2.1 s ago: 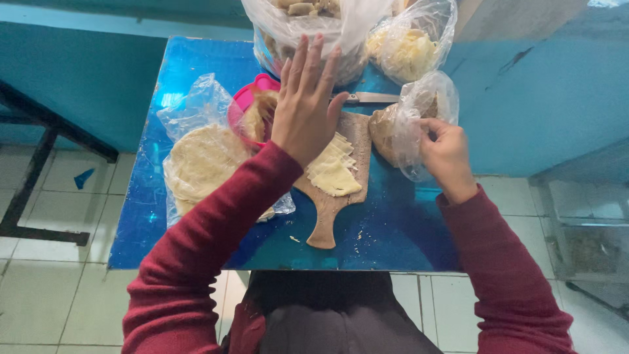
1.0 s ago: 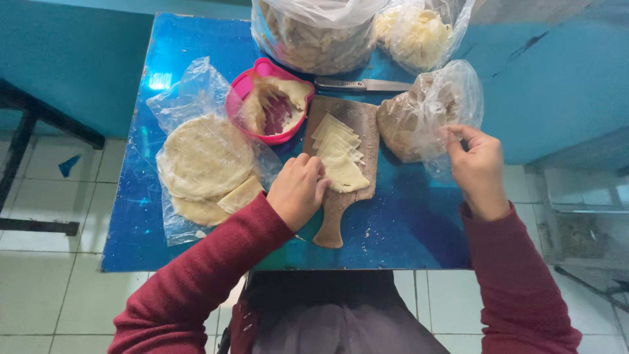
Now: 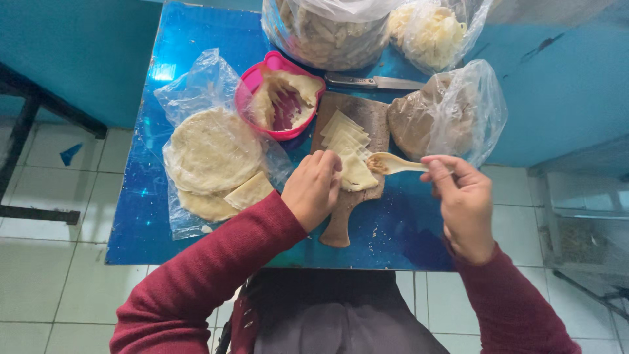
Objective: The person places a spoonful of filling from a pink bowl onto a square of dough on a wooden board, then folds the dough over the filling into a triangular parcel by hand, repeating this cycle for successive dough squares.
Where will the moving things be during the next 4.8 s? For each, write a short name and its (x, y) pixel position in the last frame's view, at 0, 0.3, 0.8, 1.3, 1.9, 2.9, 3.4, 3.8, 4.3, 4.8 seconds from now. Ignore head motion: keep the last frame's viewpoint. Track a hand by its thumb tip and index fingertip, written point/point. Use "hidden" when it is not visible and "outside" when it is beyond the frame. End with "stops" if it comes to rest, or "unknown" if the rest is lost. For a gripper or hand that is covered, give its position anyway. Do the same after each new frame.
small cream plastic spoon: (395, 164) (374, 166) (369, 168) (473, 136) (437, 138) stops
left hand: (337, 179)/(336, 167) (338, 178)/(340, 160) (340, 177)/(342, 154) (345, 176)/(348, 153) (348, 171)/(350, 146) (347, 187)/(357, 170) (351, 191)/(352, 177) (349, 179)/(348, 172) (346, 171)/(347, 165) (341, 174)/(345, 163)
right hand: (435, 164)/(427, 160) (402, 174)/(398, 167) (396, 180)/(393, 173) (496, 146)/(492, 145) (369, 179)/(375, 172) (374, 170)/(375, 160) (367, 185)/(364, 175) (365, 176)/(368, 173) (361, 177)/(360, 155) (362, 178)/(355, 160)

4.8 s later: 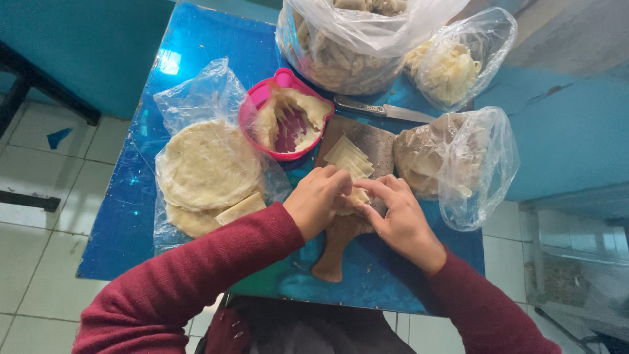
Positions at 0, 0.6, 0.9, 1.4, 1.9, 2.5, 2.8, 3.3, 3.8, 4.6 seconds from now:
thin pale dough wrapper: (357, 198) (356, 205) (358, 198) (360, 192) (360, 190) (357, 187) (356, 184) (358, 180) (357, 177) (353, 175)
left hand: (340, 201)/(345, 191) (344, 211)/(348, 202) (343, 207)/(348, 198) (347, 199)/(349, 196) (342, 204)/(348, 193) (343, 200)/(347, 190) (340, 196)/(346, 190) (341, 194)/(347, 184) (344, 193)/(349, 182) (346, 184)/(352, 171)
right hand: (360, 208)/(355, 189) (365, 213)/(362, 202) (366, 204)/(364, 199) (368, 204)/(362, 197) (368, 201)/(365, 195) (364, 197)/(359, 192) (367, 196)/(361, 189) (366, 195)/(360, 185) (365, 189)/(361, 184) (370, 198)/(355, 180)

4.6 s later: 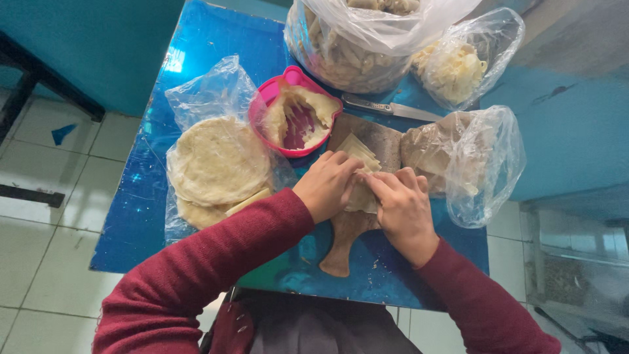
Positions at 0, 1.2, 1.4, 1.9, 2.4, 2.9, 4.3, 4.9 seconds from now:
small cream plastic spoon: (451, 179) hidden hidden hidden hidden hidden (425, 192) (369, 200)
thin pale dough wrapper: (361, 172) (450, 151) (482, 93) hidden hidden hidden hidden hidden
left hand: (353, 181)/(359, 168) (373, 197)/(379, 168) (372, 191)/(378, 168) (350, 164)/(349, 145) (311, 168)/(312, 164) (341, 193)/(328, 179) (342, 196)/(342, 174) (340, 194)/(344, 166)
right hand: (377, 195)/(362, 177) (457, 164)/(468, 157) (485, 91)/(507, 83) (504, 114)/(519, 103) (418, 198)/(423, 193) (468, 181)/(475, 173) (477, 210)/(469, 201) (403, 238)/(390, 220)

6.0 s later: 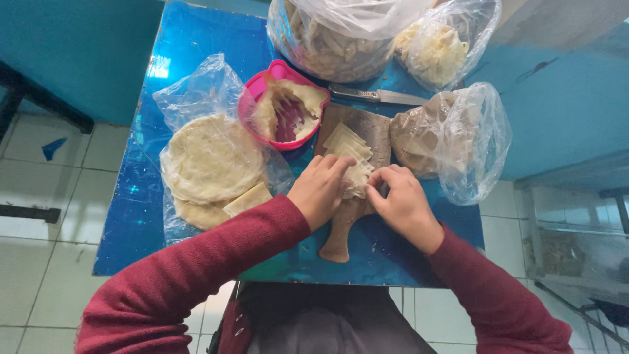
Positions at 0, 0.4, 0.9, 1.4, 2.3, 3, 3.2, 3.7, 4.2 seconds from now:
thin pale dough wrapper: (357, 181) (359, 179) (352, 187) (348, 179) (350, 175) (347, 170) (349, 169) (346, 165) (358, 149)
left hand: (344, 185)/(353, 161) (339, 194)/(355, 176) (342, 197)/(344, 186) (338, 182)/(341, 174) (332, 183)/(339, 175) (333, 184)/(342, 168) (335, 180)/(339, 171) (338, 175)/(339, 157) (337, 174)/(337, 155)
right hand: (367, 189)/(371, 185) (368, 178)/(369, 171) (360, 190)/(359, 183) (356, 184)/(361, 177) (360, 182)/(355, 175) (357, 177)/(355, 171) (358, 173)/(354, 167) (359, 168)/(353, 158) (365, 157)/(360, 141)

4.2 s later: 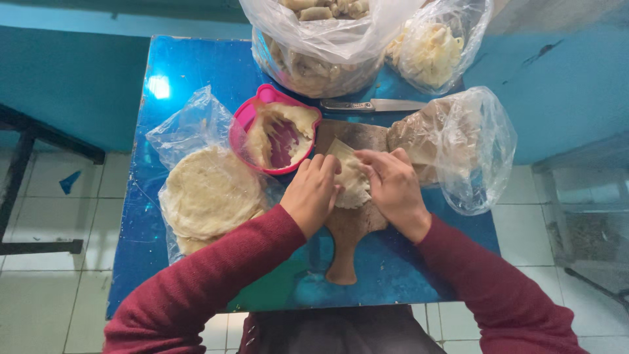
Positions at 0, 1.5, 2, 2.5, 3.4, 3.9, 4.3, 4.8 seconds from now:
small cream plastic spoon: (426, 157) hidden hidden (470, 151) (374, 178) (362, 187) (409, 179) (522, 142)
left hand: (338, 189)/(337, 171) outside unknown
right hand: (365, 170)/(359, 154) (455, 154)/(456, 140) (452, 152)/(450, 143) (505, 154)/(496, 149) (406, 185)/(399, 178) (401, 223)/(382, 207) (445, 217)/(440, 214) (554, 174)/(544, 162)

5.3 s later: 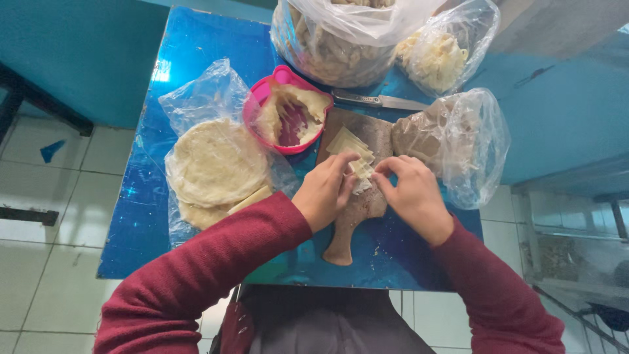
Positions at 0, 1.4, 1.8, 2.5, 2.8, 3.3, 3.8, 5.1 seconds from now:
thin pale dough wrapper: (361, 173) (356, 175) (357, 178) (355, 176) (358, 177) (356, 170) (352, 169) (345, 160)
left hand: (352, 178)/(356, 155) (350, 181)/(351, 169) (338, 190)/(345, 181) (348, 199)/(344, 183) (343, 187)/(344, 179) (346, 173)/(346, 164) (335, 181)/(339, 174) (333, 171)/(334, 165)
right hand: (375, 177)/(379, 173) (357, 179)/(364, 162) (359, 177)/(364, 160) (362, 178)/(362, 175) (366, 186)/(365, 178) (360, 174)/(364, 167) (359, 176)/(355, 172) (352, 169)/(349, 164)

